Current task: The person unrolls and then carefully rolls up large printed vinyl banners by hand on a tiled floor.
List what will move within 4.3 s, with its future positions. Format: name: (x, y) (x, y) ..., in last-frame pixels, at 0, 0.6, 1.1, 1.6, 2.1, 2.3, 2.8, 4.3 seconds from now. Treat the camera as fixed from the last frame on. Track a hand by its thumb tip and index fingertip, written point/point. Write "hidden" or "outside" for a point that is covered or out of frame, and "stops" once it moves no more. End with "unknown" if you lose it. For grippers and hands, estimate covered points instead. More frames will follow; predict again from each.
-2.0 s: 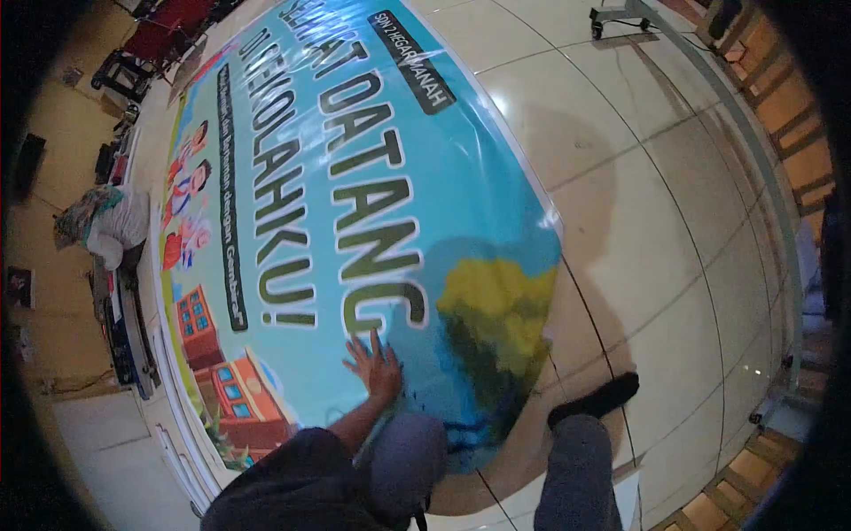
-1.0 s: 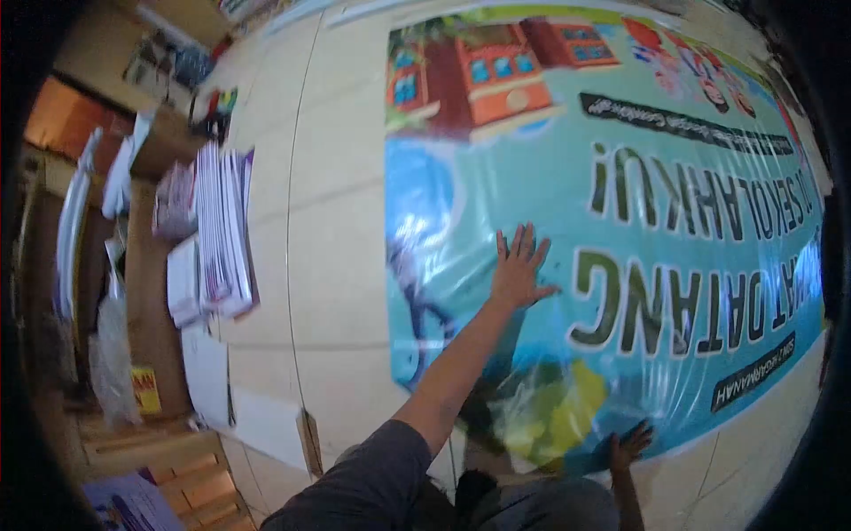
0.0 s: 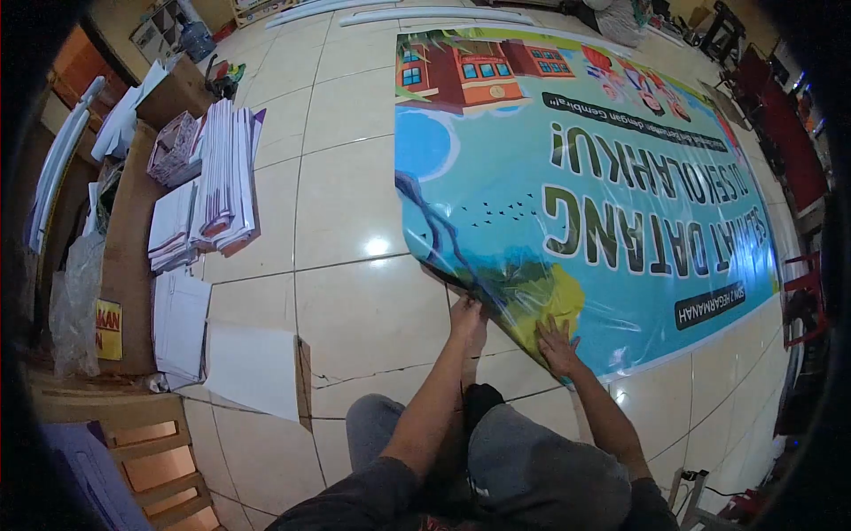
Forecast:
large turquoise printed vinyl banner: (625, 173) (641, 194) (642, 200) (593, 186) (598, 179) (605, 181) (626, 184) (723, 221)
left hand: (475, 299)/(469, 287) (347, 348)/(342, 344) (331, 401)/(336, 379) (323, 351)/(325, 356) (322, 329)/(314, 338) (303, 327)/(298, 332) (435, 351)/(439, 322) (677, 351)/(684, 326)
right hand: (536, 346)/(540, 325) (500, 361)/(503, 329) (476, 395)/(473, 359) (508, 391)/(505, 383) (497, 384)/(488, 367) (505, 386)/(498, 369) (484, 353)/(483, 337) (749, 383)/(753, 360)

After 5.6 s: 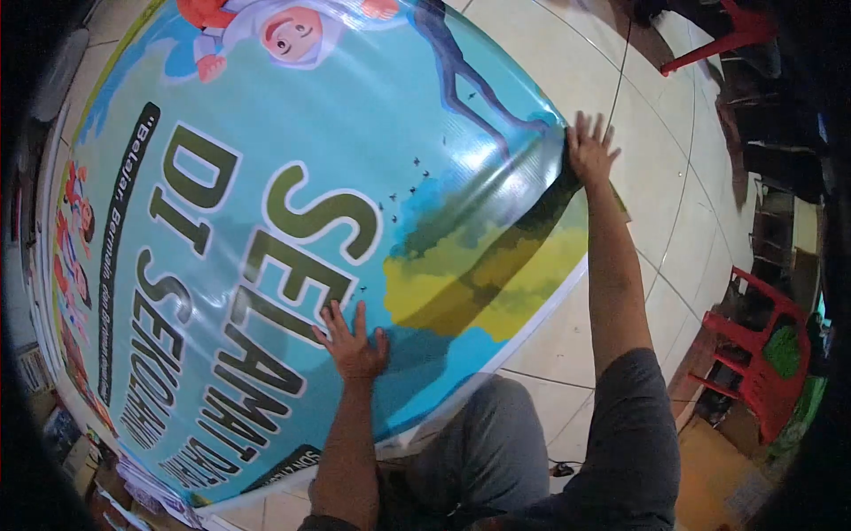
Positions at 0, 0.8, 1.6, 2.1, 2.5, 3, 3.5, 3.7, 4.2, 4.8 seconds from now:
large turquoise printed vinyl banner: (199, 285) (205, 350) (199, 348) (176, 373) (160, 402) (136, 375) (122, 357) (121, 351) (123, 406) (110, 389)
left hand: (378, 332)/(358, 304) (432, 417)/(423, 409) (399, 397)/(392, 396) (399, 378)/(390, 361) (338, 424)/(314, 409) (251, 474)/(233, 460) (235, 473)/(217, 460) (223, 465)/(209, 455) (215, 486)/(202, 479) (189, 476)/(176, 462)
right hand: (563, 138)/(576, 117) (613, 228)/(610, 212) (609, 193)/(607, 185) (548, 212)/(517, 171) (487, 239)/(467, 225) (345, 366)/(324, 348) (291, 402)/(256, 387) (263, 399)/(240, 377) (249, 377)/(219, 363) (205, 414)/(185, 395)

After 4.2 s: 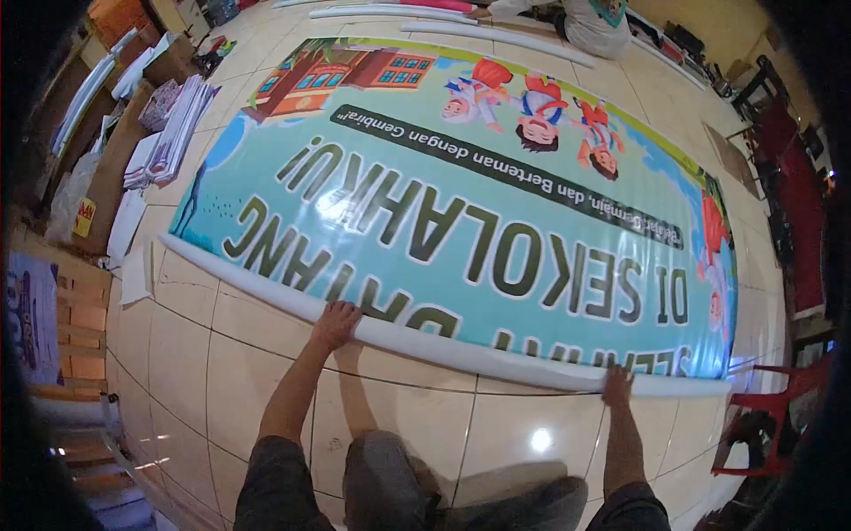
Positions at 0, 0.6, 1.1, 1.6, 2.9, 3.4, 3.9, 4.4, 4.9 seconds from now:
large turquoise printed vinyl banner: (485, 206) (501, 189) (519, 177) (503, 162) (552, 133) (557, 132) (576, 128) (578, 150) (579, 140)
left hand: (355, 332)/(364, 313) (363, 288)/(378, 265) (380, 233)/(366, 214) (370, 269)/(346, 262) (376, 252)/(355, 242) (456, 163)/(476, 146) (475, 160)/(481, 139) (398, 169)/(385, 158) (326, 161)/(332, 169)
right hand: (602, 389)/(609, 365) (558, 355)/(553, 325) (572, 303)/(565, 282) (521, 250)/(517, 227) (551, 192)/(539, 168) (638, 226)/(635, 205) (622, 197)/(614, 179) (649, 233)/(646, 216) (617, 226)/(610, 205)

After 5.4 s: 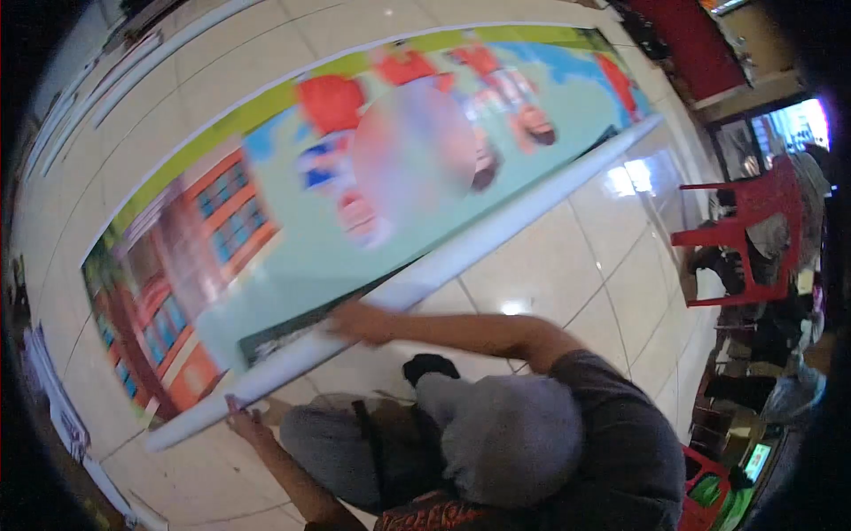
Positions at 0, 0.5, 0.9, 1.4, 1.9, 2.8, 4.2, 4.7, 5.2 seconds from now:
large turquoise printed vinyl banner: (399, 192) (380, 211) (376, 202) (399, 193) (400, 172) (380, 92) (446, 262) (443, 221) (466, 188)
left hand: (226, 398)/(224, 400) (210, 412)/(213, 415) (215, 408)/(219, 407) (259, 380)/(261, 388) (222, 335)/(219, 360) (292, 172)/(287, 136) (267, 404)/(263, 420) (217, 336)/(207, 355) (229, 317)/(208, 317)
right hand: (359, 334)/(333, 325) (488, 269)/(471, 247) (518, 238)/(506, 221) (564, 209)/(570, 192) (581, 140)/(595, 147) (443, 103)/(431, 82) (591, 179)/(600, 173) (571, 128)/(581, 122) (533, 151)/(535, 130)

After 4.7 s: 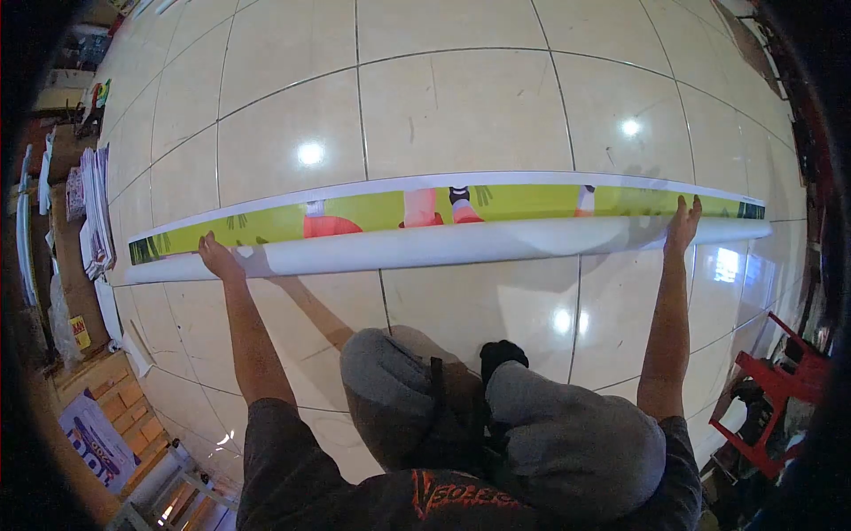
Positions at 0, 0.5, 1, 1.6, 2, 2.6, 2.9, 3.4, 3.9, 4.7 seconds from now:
large turquoise printed vinyl banner: (445, 232) (517, 203) (453, 204) (668, 235) (664, 232) (660, 242) (662, 241) (655, 241) (650, 238) (582, 251)
left hand: (213, 234)/(205, 243) (244, 216)/(228, 208) (249, 260)/(234, 251) (279, 255)/(284, 236) (270, 248)/(273, 235) (283, 277)/(283, 263) (285, 277)/(288, 257) (287, 248)/(290, 248) (279, 247)/(281, 237) (413, 293)/(418, 251)
right hand: (677, 200)/(693, 200) (615, 202)/(633, 179) (678, 227)/(688, 205) (611, 250)/(608, 229) (600, 253)/(596, 218) (588, 276)/(596, 238) (584, 271)/(583, 231) (579, 270)/(575, 229) (586, 265)/(579, 229) (493, 281)/(479, 252)

